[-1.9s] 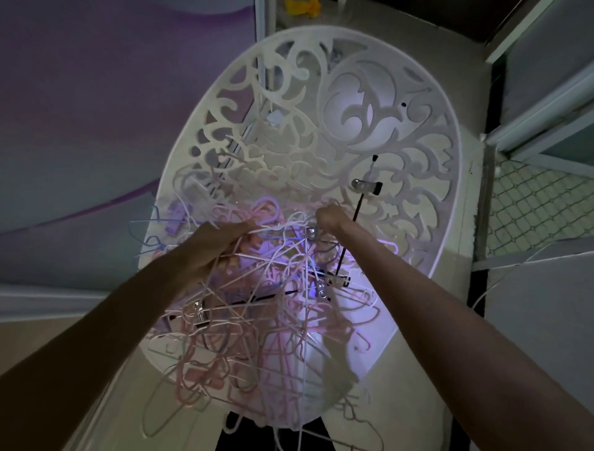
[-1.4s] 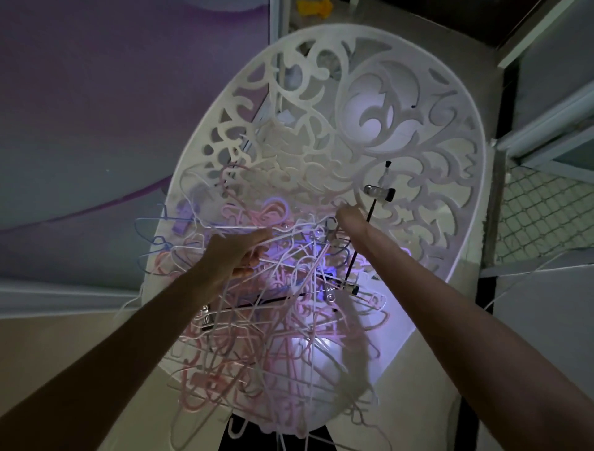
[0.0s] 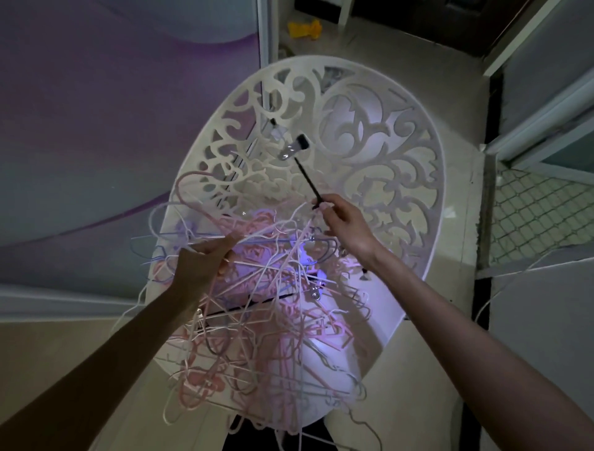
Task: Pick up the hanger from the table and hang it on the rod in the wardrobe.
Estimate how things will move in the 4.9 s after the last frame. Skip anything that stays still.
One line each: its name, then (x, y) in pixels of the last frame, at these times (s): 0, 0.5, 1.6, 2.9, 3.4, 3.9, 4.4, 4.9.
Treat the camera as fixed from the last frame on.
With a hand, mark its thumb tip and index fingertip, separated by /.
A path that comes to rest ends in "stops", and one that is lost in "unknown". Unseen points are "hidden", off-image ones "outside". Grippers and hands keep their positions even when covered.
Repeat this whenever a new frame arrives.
white wire hanger: (251, 274) (234, 278) outside hidden hidden hidden hidden hidden
pink wire hanger: (255, 270) (243, 268) outside hidden hidden hidden hidden hidden
black clip hanger: (318, 198) (341, 211) (355, 404) hidden hidden hidden hidden hidden
left hand: (237, 232)/(236, 247) (227, 231)/(223, 249) outside unknown
right hand: (323, 205)/(313, 204) (340, 210)/(332, 218) outside/(162, 389) unknown

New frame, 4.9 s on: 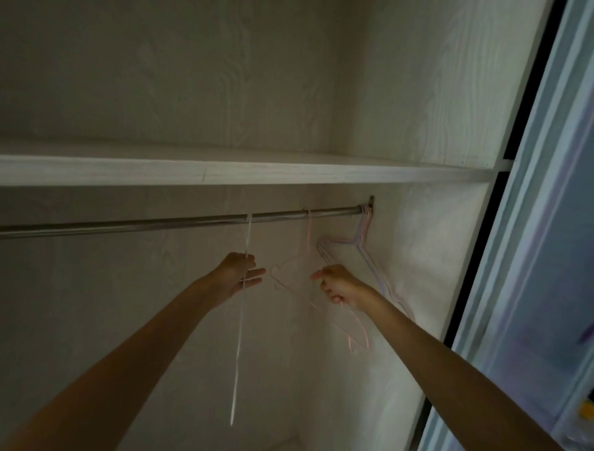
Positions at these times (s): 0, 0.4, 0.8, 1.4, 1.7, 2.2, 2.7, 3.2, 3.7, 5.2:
white wire hanger: (241, 316) (250, 311) (268, 323) (302, 317) (336, 297) (340, 287) (310, 277) (366, 272) (357, 272) hidden
pink wire hanger: (317, 288) (319, 274) (353, 268) (366, 270) (366, 270) (366, 270) (366, 270) (366, 272) (356, 274) hidden
left hand: (255, 265)/(259, 263) (265, 262)/(268, 265) (274, 271)/(272, 274) (298, 261)/(292, 268) (324, 249)/(318, 257) (269, 247)/(269, 207) (275, 250)/(273, 205) (277, 252)/(273, 206) (310, 324)/(312, 296) outside
right hand: (325, 279)/(312, 281) (309, 223)/(313, 198) (339, 228)/(329, 209) (331, 238)/(328, 237) (330, 273)/(329, 283) (333, 261)/(332, 270) (317, 223)/(319, 200) (356, 226)/(355, 202) (386, 322)/(381, 317) outside

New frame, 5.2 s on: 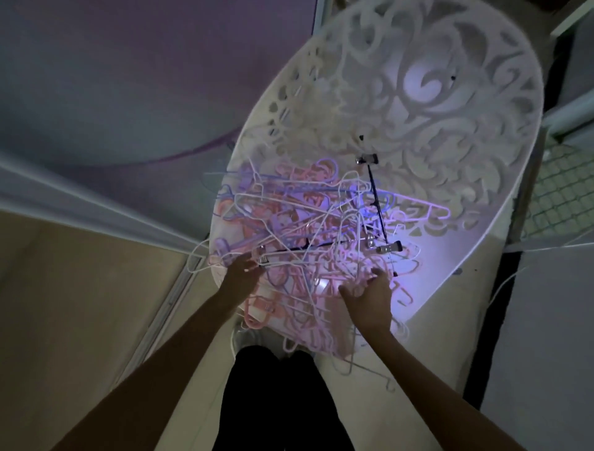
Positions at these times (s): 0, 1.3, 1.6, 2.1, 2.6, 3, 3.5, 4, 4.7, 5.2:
white wire hanger: hidden hidden hidden hidden (366, 301) (396, 294) (401, 297) (434, 275) (414, 247) (412, 236)
tangled pile of hangers: (306, 246) (302, 251) (295, 256) (292, 269) (304, 261) (315, 269) (333, 280) (332, 257) (331, 238) (334, 234)
left hand: (255, 271)/(260, 262) (248, 324)/(247, 308) (250, 325)/(236, 323) (265, 339)/(247, 310) (265, 320)/(238, 294) (289, 264)/(272, 240) (327, 228)/(331, 221) (350, 233)/(346, 219) (381, 242)/(372, 207) (367, 229)/(374, 209)
right hand: (338, 287)/(369, 273) (315, 313)/(372, 279) (318, 317)/(359, 283) (314, 316)/(351, 281) (324, 334)/(373, 284) (368, 331)/(404, 272) (377, 334)/(398, 285) (442, 274)/(412, 286) (420, 255)/(411, 253) (417, 207)/(410, 204)

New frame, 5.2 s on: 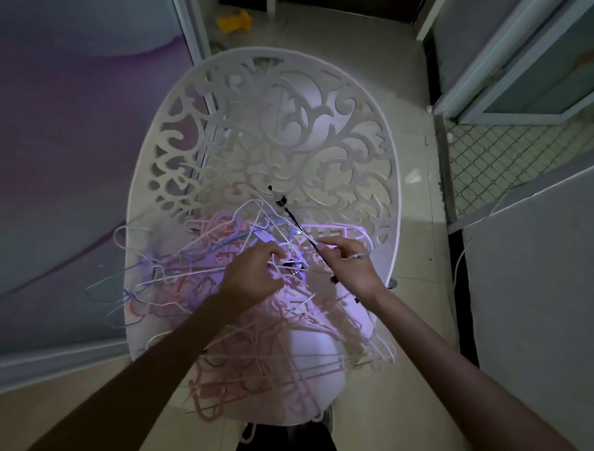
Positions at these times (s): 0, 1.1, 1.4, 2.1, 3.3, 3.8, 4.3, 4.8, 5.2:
white wire hanger: (325, 274) (333, 265) (333, 263) (335, 262) (336, 230) (383, 255) (379, 286) (408, 283) (401, 261)
tangled pile of hangers: (241, 302) (248, 309) (250, 307) (253, 309) (246, 299) (246, 305) stops
left hand: (282, 279)/(284, 256) (270, 214)/(269, 209) (272, 211)/(274, 212) (269, 222)/(266, 213) (237, 211)/(234, 201) (296, 336)/(289, 338) (302, 366)/(297, 361) (312, 353)/(306, 353) (294, 348)/(292, 355)
right hand: (319, 244)/(313, 242) (339, 245)/(322, 244) (342, 244)/(326, 241) (333, 236)/(318, 238) (350, 211)/(333, 206) (409, 243)/(391, 231) (411, 279)/(391, 258) (440, 266)/(422, 250) (431, 244)/(411, 237)

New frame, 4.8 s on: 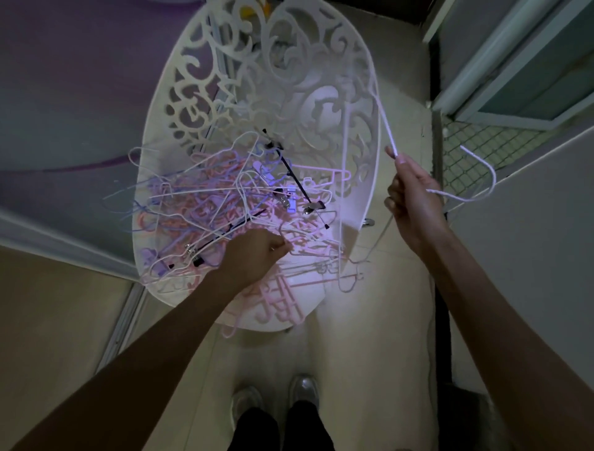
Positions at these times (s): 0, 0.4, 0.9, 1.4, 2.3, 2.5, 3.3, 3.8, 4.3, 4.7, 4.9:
white wire hanger: (373, 177) (368, 155) (346, 294) (332, 283) outside outside hidden hidden hidden hidden hidden
pink wire hanger: (283, 265) (284, 271) (259, 302) (246, 327) outside hidden hidden hidden hidden hidden hidden
left hand: (292, 242)/(287, 250) (277, 245)/(275, 256) (188, 274)/(191, 269) (208, 338)/(206, 339) outside/(247, 442) outside unknown
right hand: (398, 159)/(385, 147) (392, 139)/(377, 132) (318, 273)/(332, 283) (291, 261)/(303, 253) (243, 445)/(253, 414) outside/(93, 426) unknown

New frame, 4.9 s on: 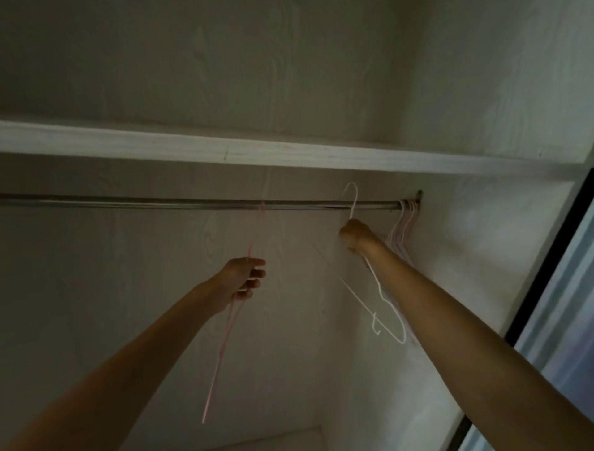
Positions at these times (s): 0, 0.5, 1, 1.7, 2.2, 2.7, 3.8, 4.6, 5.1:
white wire hanger: (360, 274) (359, 274) (383, 274) (398, 264) (398, 264) (398, 264) (398, 264) hidden hidden
pink wire hanger: (234, 312) (241, 309) (243, 320) (320, 339) (351, 266) (350, 274) (387, 261) hidden hidden
left hand: (261, 263)/(268, 264) (270, 261)/(276, 265) (270, 269)/(278, 277) (328, 261)/(332, 272) (296, 222)/(295, 185) (291, 243)/(292, 193) (303, 262)/(309, 211) outside outside
right hand: (346, 235)/(347, 236) (351, 206)/(366, 181) (377, 226)/(379, 201) (313, 304)/(311, 319) (355, 246)/(343, 252) (340, 224)/(356, 196) (403, 311)/(381, 292) outside outside

